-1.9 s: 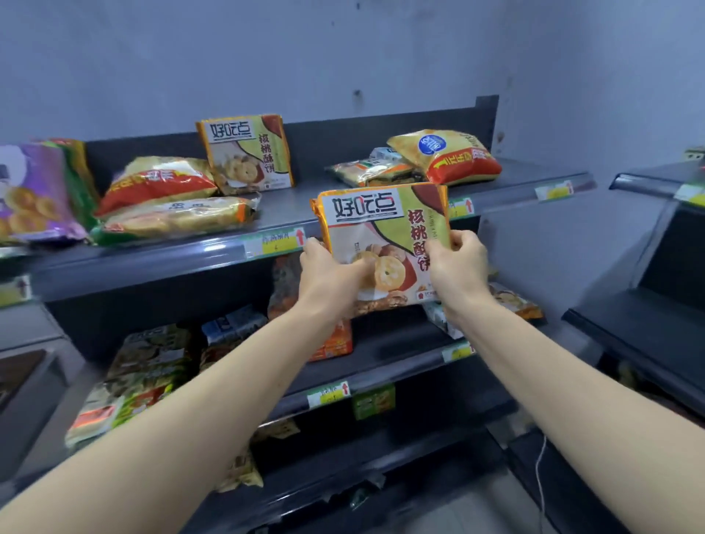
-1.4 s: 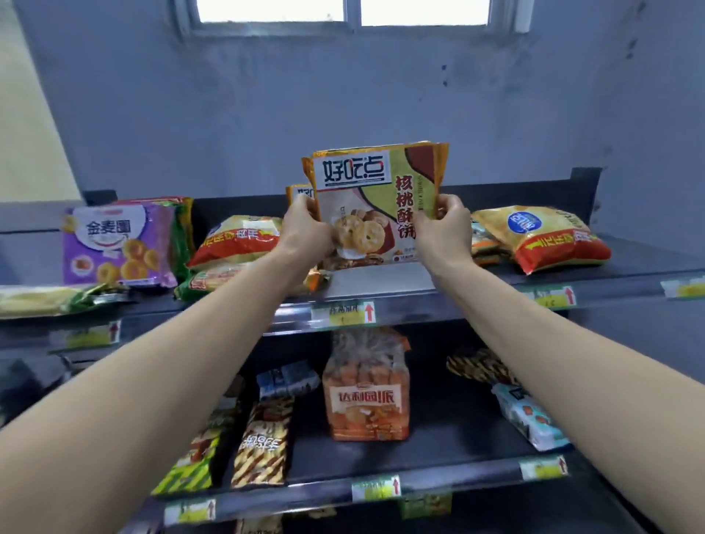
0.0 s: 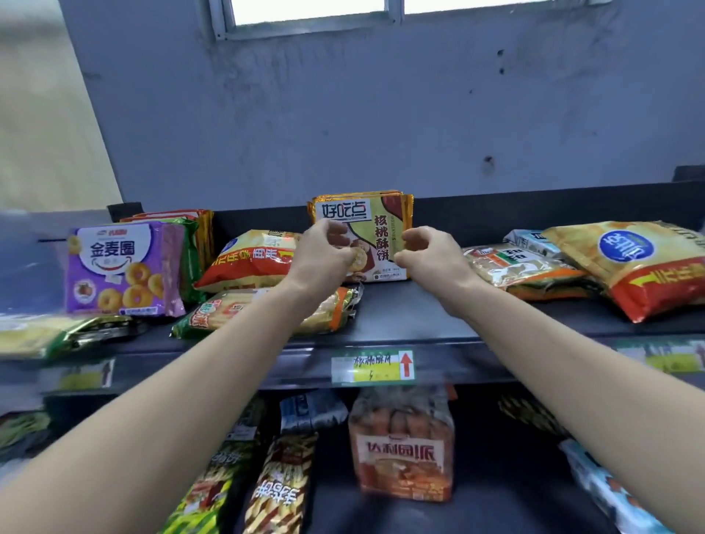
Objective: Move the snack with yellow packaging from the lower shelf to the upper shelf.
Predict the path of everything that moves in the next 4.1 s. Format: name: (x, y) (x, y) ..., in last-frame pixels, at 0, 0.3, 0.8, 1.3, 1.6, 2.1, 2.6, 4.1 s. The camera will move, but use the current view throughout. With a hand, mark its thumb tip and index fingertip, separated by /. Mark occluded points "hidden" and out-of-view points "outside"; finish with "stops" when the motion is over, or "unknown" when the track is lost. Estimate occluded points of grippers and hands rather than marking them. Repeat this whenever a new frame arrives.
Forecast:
yellow walnut cookie pack: outside outside outside outside outside outside outside (615, 353)
left hand: (352, 247)/(349, 227) (419, 339)/(422, 313) (673, 504)/(675, 476) outside outside outside outside (529, 377)/(517, 314)
right hand: (396, 253)/(399, 233) (446, 323)/(447, 293) outside outside outside outside/(687, 450) (694, 461)/(697, 454) outside

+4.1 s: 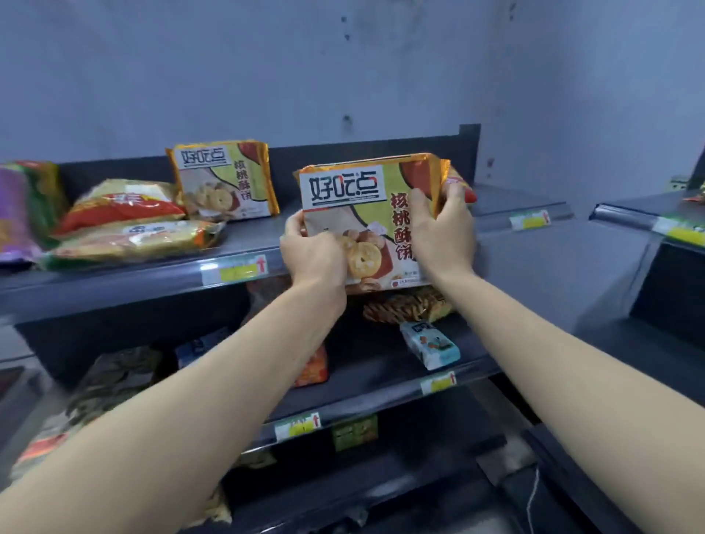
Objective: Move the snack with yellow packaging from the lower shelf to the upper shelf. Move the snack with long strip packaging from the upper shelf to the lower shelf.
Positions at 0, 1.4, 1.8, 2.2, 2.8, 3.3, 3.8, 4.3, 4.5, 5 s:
yellow walnut cookie pack: (372, 226) (228, 193) (228, 189) (227, 182) stops
yellow walnut cookie pack: (119, 371) (119, 371) (119, 371) (119, 371) (119, 371) (119, 371) (107, 367) (116, 369) (112, 364) (84, 382)
left hand: (322, 242)/(317, 208) (183, 193)/(192, 186) (179, 188)/(175, 180) (161, 238)/(162, 229) (109, 371)/(117, 366) (65, 420)/(69, 418) (51, 384)/(59, 388) (84, 385)/(79, 382) (68, 368)/(69, 370) (14, 423)/(19, 405)
right hand: (418, 186)/(427, 199) (261, 189)/(263, 182) (249, 187)/(252, 174) (198, 243)/(191, 230) (142, 362)/(141, 356) (129, 384)/(145, 370) (110, 368)/(121, 375) (115, 372)/(124, 376) (110, 359)/(121, 363) (100, 382)/(132, 366)

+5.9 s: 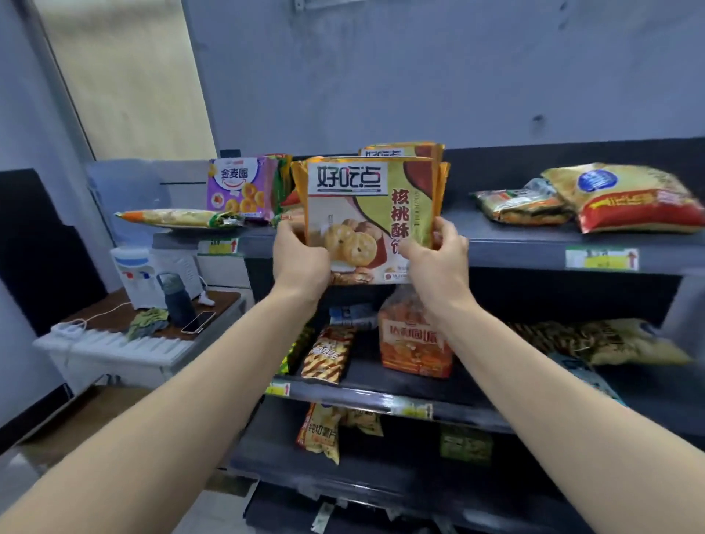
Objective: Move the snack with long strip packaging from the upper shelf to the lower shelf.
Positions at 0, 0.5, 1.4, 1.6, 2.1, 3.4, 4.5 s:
yellow walnut cookie pack: (369, 220) (419, 143) (406, 183) (406, 182) (400, 190) (393, 189) (393, 189)
long Want Want rice cracker pack: (329, 219) (329, 219) (329, 219) (329, 219) (329, 219) (321, 228) (445, 313)
left hand: (321, 253)/(315, 228) (371, 168)/(372, 147) (370, 188)/(365, 166) (370, 189)/(366, 171) (367, 206)/(353, 204) (320, 192)/(317, 195) (429, 303)/(432, 292)
right hand: (403, 237)/(426, 214) (444, 167)/(461, 142) (420, 198)/(434, 177) (425, 200)/(438, 174) (422, 201)/(428, 188) (363, 209)/(370, 210) (466, 274)/(465, 263)

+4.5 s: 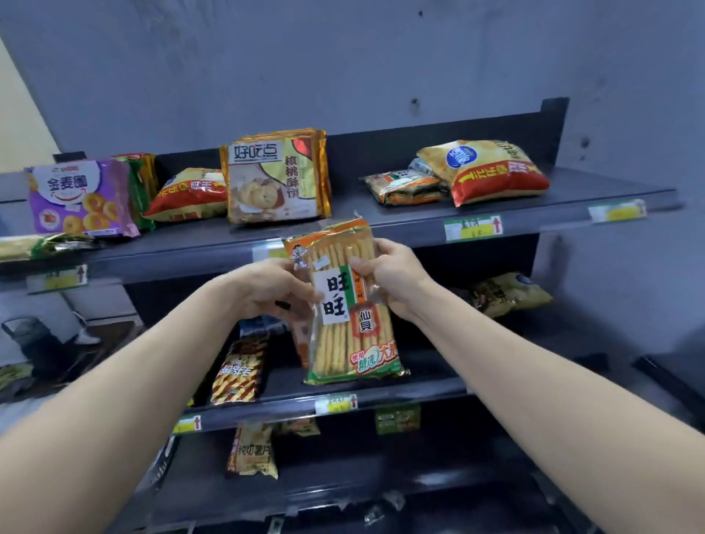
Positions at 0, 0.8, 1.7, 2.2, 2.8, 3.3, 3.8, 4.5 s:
long Want Want rice cracker pack: (346, 303) (424, 310) (521, 289) (512, 277) (495, 273) (447, 277) stops
left hand: (321, 300)/(323, 287) (414, 313)/(407, 299) (502, 326)/(493, 309) (489, 295)/(483, 288) (471, 298)/(466, 295) (439, 292)/(430, 288) (440, 291)/(429, 282) (445, 290)/(429, 281)
right hand: (353, 262)/(351, 251) (463, 309)/(469, 295) (530, 300)/(530, 292) (524, 283)/(521, 276) (503, 276)/(500, 269) (459, 282)/(458, 279) (464, 290)/(463, 289) (472, 291)/(472, 291)

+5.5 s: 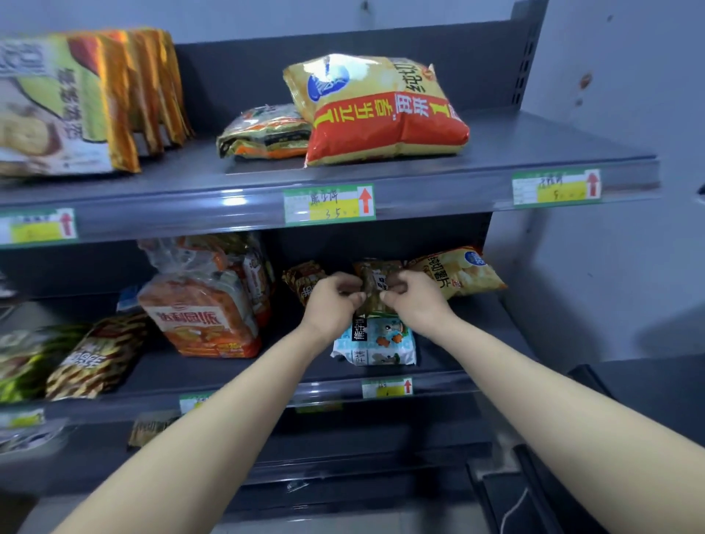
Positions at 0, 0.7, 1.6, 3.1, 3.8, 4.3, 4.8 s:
long Want Want rice cracker pack: (264, 133) (264, 133) (247, 117) (267, 229) (435, 407) (404, 377) (395, 300)
left hand: (361, 294)/(360, 284) (229, 246)/(239, 234) (237, 132)/(227, 129) (234, 315)/(231, 258) (404, 416)/(357, 318) (400, 384)/(395, 375) (388, 298)/(387, 298)
right hand: (381, 290)/(384, 285) (243, 237)/(240, 227) (250, 124)/(264, 123) (276, 314)/(278, 253) (487, 436)/(451, 370) (453, 351)/(439, 288) (401, 301)/(408, 301)

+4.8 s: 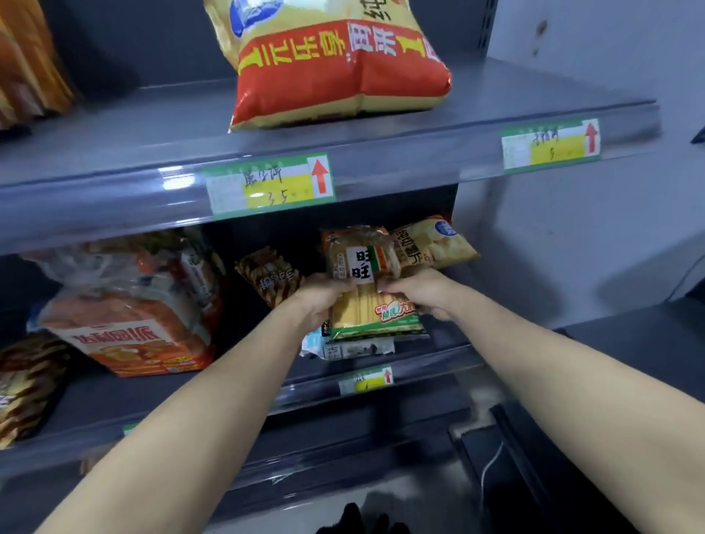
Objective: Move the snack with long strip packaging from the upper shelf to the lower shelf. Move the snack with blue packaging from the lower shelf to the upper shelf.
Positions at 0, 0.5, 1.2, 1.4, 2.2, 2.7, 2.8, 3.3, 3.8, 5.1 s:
long Want Want rice cracker pack: (367, 284) (354, 272) (349, 235) (345, 238) (342, 228) (343, 228) (345, 231) (340, 215) (340, 215) hidden
left hand: (358, 285)/(358, 284) (350, 258)/(350, 273) (344, 242)/(325, 217) (346, 265)/(324, 239) (340, 254)/(319, 241) (336, 260)/(315, 247) (340, 273)/(321, 258) (309, 334)/(288, 292) outside unknown
right hand: (374, 287)/(381, 284) (356, 272)/(361, 274) (353, 247)/(358, 225) (349, 270)/(363, 240) (364, 256)/(378, 245) (364, 265)/(366, 256) (368, 274)/(365, 262) (326, 320)/(325, 266) outside outside

